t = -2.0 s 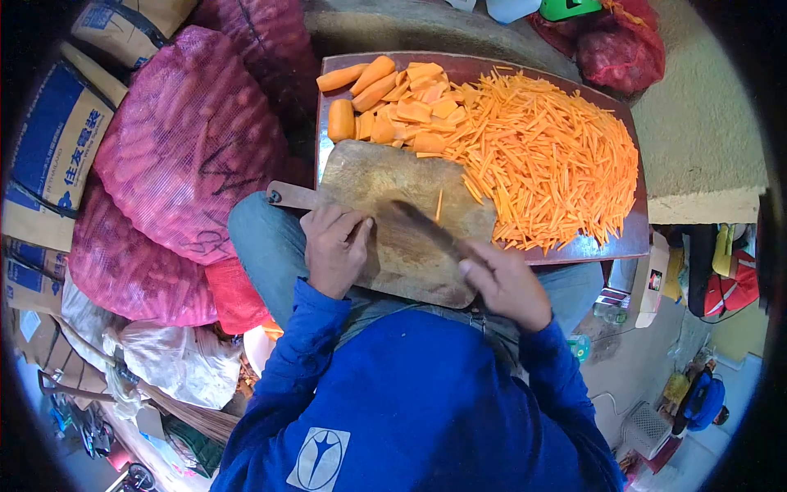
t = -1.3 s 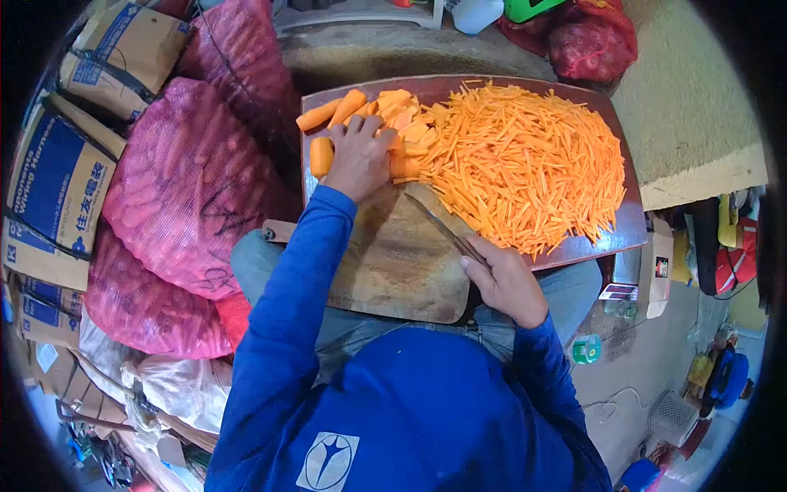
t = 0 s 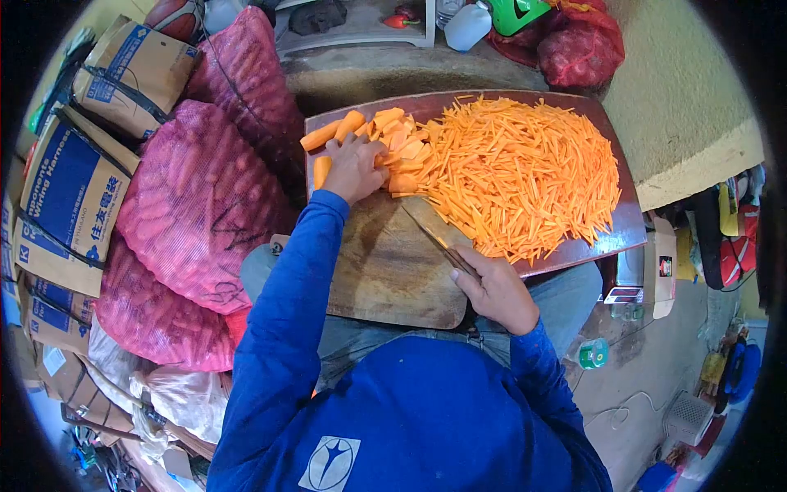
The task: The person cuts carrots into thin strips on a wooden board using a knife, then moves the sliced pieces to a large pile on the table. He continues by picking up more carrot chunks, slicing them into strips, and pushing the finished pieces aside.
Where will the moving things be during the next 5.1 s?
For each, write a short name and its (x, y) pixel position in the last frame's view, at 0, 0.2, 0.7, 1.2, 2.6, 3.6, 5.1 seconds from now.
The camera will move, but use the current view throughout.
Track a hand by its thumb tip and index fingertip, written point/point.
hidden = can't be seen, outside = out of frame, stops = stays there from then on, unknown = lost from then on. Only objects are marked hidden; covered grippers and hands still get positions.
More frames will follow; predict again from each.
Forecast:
kitchen knife: (445, 248) (449, 243) (435, 253) (426, 271) (423, 288) (418, 287) (406, 272)
stack of carrot slices: (373, 157) (366, 177) (395, 249) (394, 259) (405, 272) (406, 276) (408, 269)
left hand: (381, 171)/(380, 157) (372, 173)/(377, 167) (378, 267)/(382, 238) (379, 279)/(375, 253) (399, 291)/(404, 272) (402, 298)/(409, 280) (401, 300)/(407, 279)
right hand: (454, 275)/(453, 253) (459, 269)/(456, 246) (450, 277)/(446, 256) (445, 297)/(441, 281) (439, 327)/(440, 296) (435, 317)/(436, 292) (419, 305)/(421, 278)

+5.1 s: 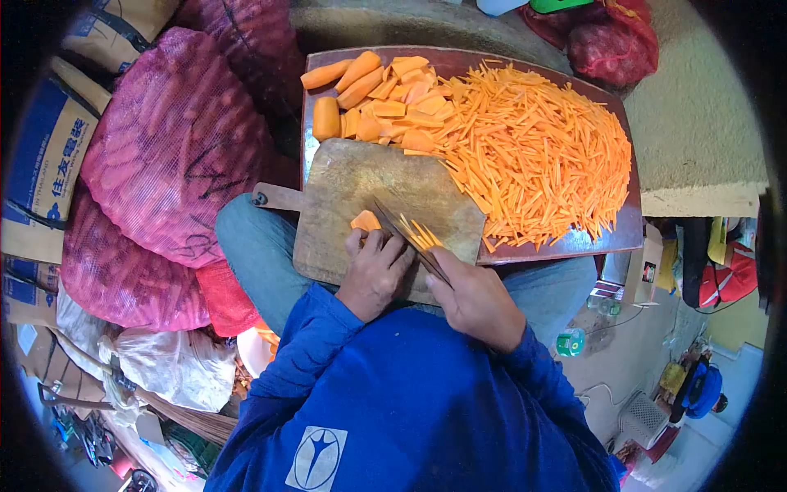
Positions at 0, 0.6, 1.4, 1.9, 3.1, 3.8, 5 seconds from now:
kitchen knife: (416, 244) (427, 265) (427, 268) (423, 268) (422, 267) (413, 251) (443, 272)
rounded carrot slice: (365, 221) (365, 221) (365, 221) (365, 221) (365, 221) (365, 221) (408, 233)
right hand: (427, 283)/(432, 252) (439, 303)/(446, 278) (438, 306)/(442, 276) (438, 308)/(444, 280) (431, 305)/(437, 276) (432, 291)/(431, 266) (454, 312)/(460, 280)

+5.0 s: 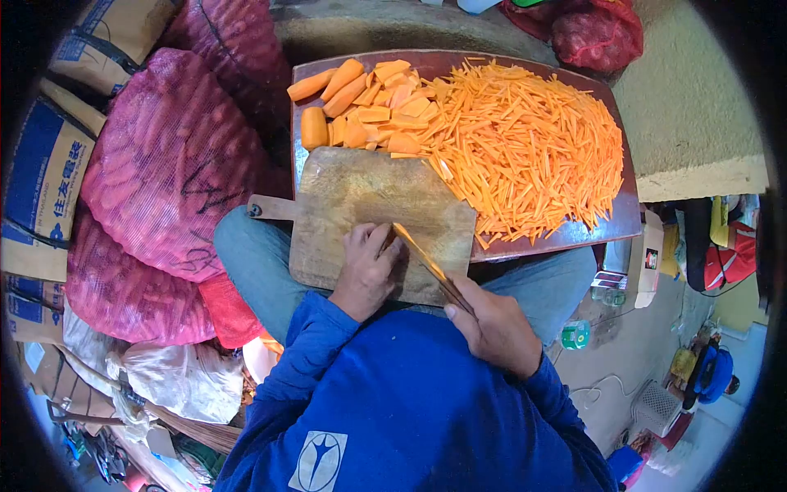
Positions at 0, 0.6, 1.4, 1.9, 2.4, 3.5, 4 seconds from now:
kitchen knife: (434, 271) (417, 263) (414, 260) (422, 259) (419, 263) (394, 247) (392, 245)
right hand: (448, 310)/(452, 278) (430, 301)/(435, 268) (429, 301)/(430, 269) (433, 294)/(436, 262) (431, 295)/(431, 266) (409, 285)/(411, 252) (408, 279)/(407, 250)

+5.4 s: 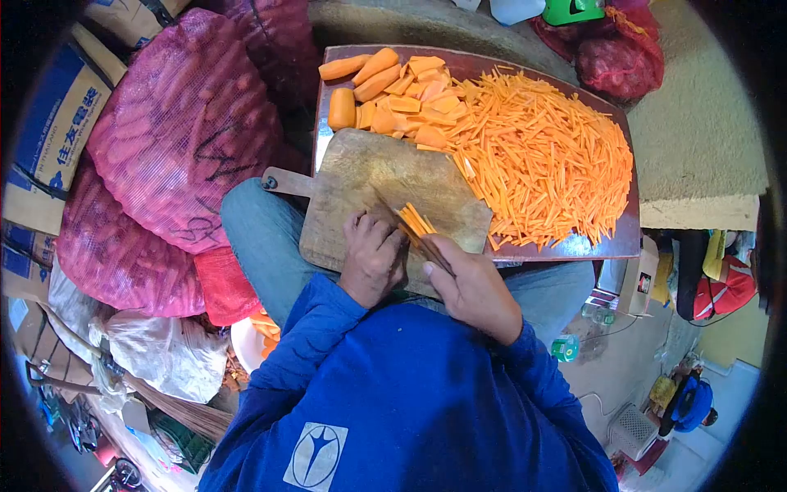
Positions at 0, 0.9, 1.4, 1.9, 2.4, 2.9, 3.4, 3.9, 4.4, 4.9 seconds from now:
kitchen knife: (414, 237) (474, 214) (486, 221) (483, 220) (462, 238) (451, 240) (454, 242) (462, 234) (443, 248) (440, 243)
rounded carrot slice: (414, 221) (479, 190) hidden hidden hidden hidden hidden hidden hidden hidden
flat carrot slab: hidden hidden hidden hidden hidden (453, 100) (440, 94) (427, 213) (415, 216) (413, 214)
left hand: (399, 251)/(403, 232) (462, 198)/(461, 173) (485, 191)/(487, 157) (479, 189)/(486, 162) (423, 129)/(425, 115) (440, 114)/(455, 101) (433, 105)/(444, 99) (431, 244)/(435, 231) (409, 248)/(419, 222) (403, 244)/(414, 219)
right hand: (424, 269)/(426, 244) (490, 258)/(495, 226) (485, 254)/(497, 233) (481, 254)/(493, 234) (471, 283)/(487, 268) (460, 285)/(471, 267) (461, 287)/(473, 270) (475, 267)/(471, 242) (457, 293)/(461, 259) (458, 288)/(459, 259)

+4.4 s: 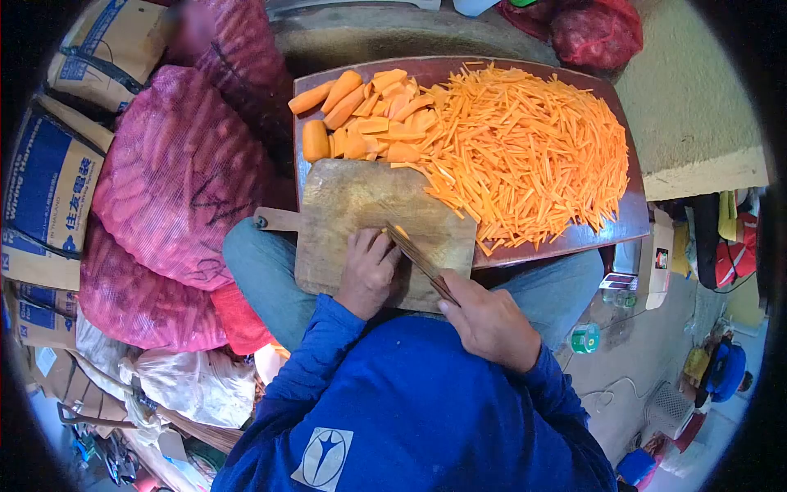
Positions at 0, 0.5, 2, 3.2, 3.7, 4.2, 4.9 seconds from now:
kitchen knife: (423, 266) (420, 261) (404, 255) (395, 249) (408, 253) (423, 260) (467, 222)
flat carrot slab: (397, 235) (398, 235) (401, 236) (396, 233) (400, 230) (400, 232) (449, 194)
left hand: (396, 267)/(402, 241) (391, 264)/(396, 239) (390, 264)/(392, 239) (392, 257)/(392, 241) (392, 246)/(388, 239) (387, 243)/(384, 237) (377, 225)/(375, 216)
right hand: (442, 308)/(443, 274) (442, 303)/(441, 274) (423, 294)/(425, 258) (412, 280)/(416, 257) (424, 285)/(416, 256) (443, 293)/(437, 267) (479, 254)/(476, 231)

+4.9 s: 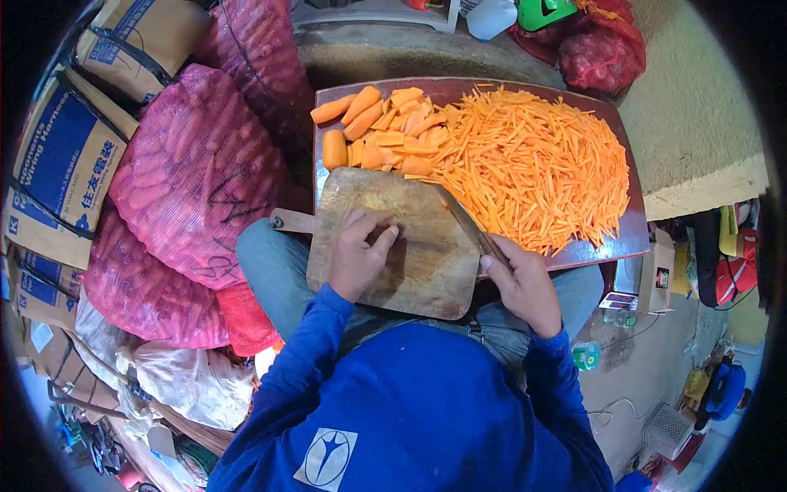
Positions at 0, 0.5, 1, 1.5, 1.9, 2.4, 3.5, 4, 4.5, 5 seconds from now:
kitchen knife: (473, 230) (462, 252) (466, 247) (464, 247) (433, 260) (414, 260) (403, 254) (416, 249) (453, 236) (471, 237)
small carrot slice: hidden (414, 161) (407, 165) (399, 243) (401, 244) (400, 244) (396, 243) (389, 249) (446, 212) hidden
left hand: (390, 230)/(388, 223) (411, 170)/(414, 156) (408, 174)/(407, 164) (399, 248)/(402, 237) (386, 262)/(397, 248) (386, 271)/(396, 245) (386, 263)/(387, 243) (383, 255)/(383, 243) (378, 240)/(375, 236) (469, 204)/(474, 160)
right hand: (484, 260)/(482, 239) (470, 281)/(469, 263) (475, 276)/(473, 260) (474, 278)/(471, 260) (450, 292)/(445, 265) (426, 295)/(428, 265) (422, 285)/(419, 259) (430, 282)/(428, 256) (466, 270)/(466, 240) (488, 273)/(485, 239)

